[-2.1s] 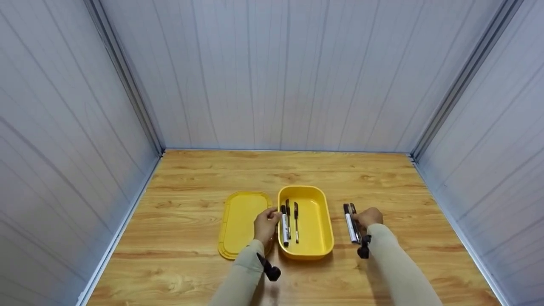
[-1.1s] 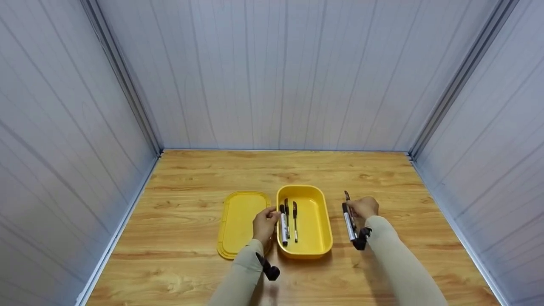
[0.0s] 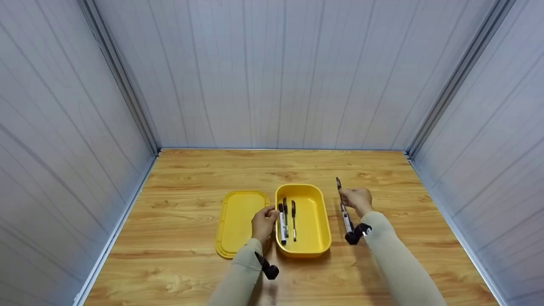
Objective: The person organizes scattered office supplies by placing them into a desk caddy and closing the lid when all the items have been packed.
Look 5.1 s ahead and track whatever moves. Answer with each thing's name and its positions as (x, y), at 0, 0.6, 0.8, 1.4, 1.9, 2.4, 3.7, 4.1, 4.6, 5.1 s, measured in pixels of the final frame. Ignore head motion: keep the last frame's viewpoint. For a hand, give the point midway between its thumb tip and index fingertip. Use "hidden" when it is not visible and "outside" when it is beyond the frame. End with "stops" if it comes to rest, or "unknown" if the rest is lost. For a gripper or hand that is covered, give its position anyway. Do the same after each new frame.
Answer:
black-capped clear pen: (341, 196) (332, 199) (327, 201) (319, 202) (310, 203) (304, 207) (301, 219) stops
right hand: (337, 192) (328, 193) (323, 194) (316, 195) (306, 196) (300, 200) (298, 213) (297, 218) (297, 217) (307, 202)

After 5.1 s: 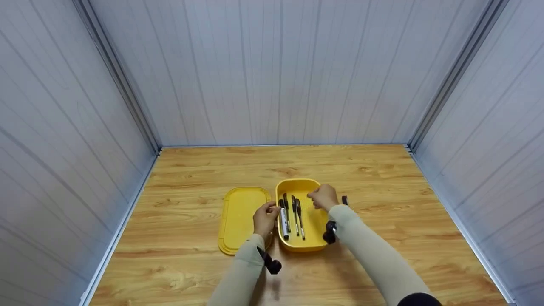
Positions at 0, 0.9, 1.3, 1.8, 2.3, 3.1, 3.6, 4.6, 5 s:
white marker with black cap: (345, 201) (349, 215) (348, 214) (348, 214) (346, 210) (344, 201) (336, 197) (312, 204) (307, 209)
right hand: (308, 197) (346, 208) (345, 209) (343, 209) (342, 205) (339, 196) (329, 192) (307, 198) (304, 204)

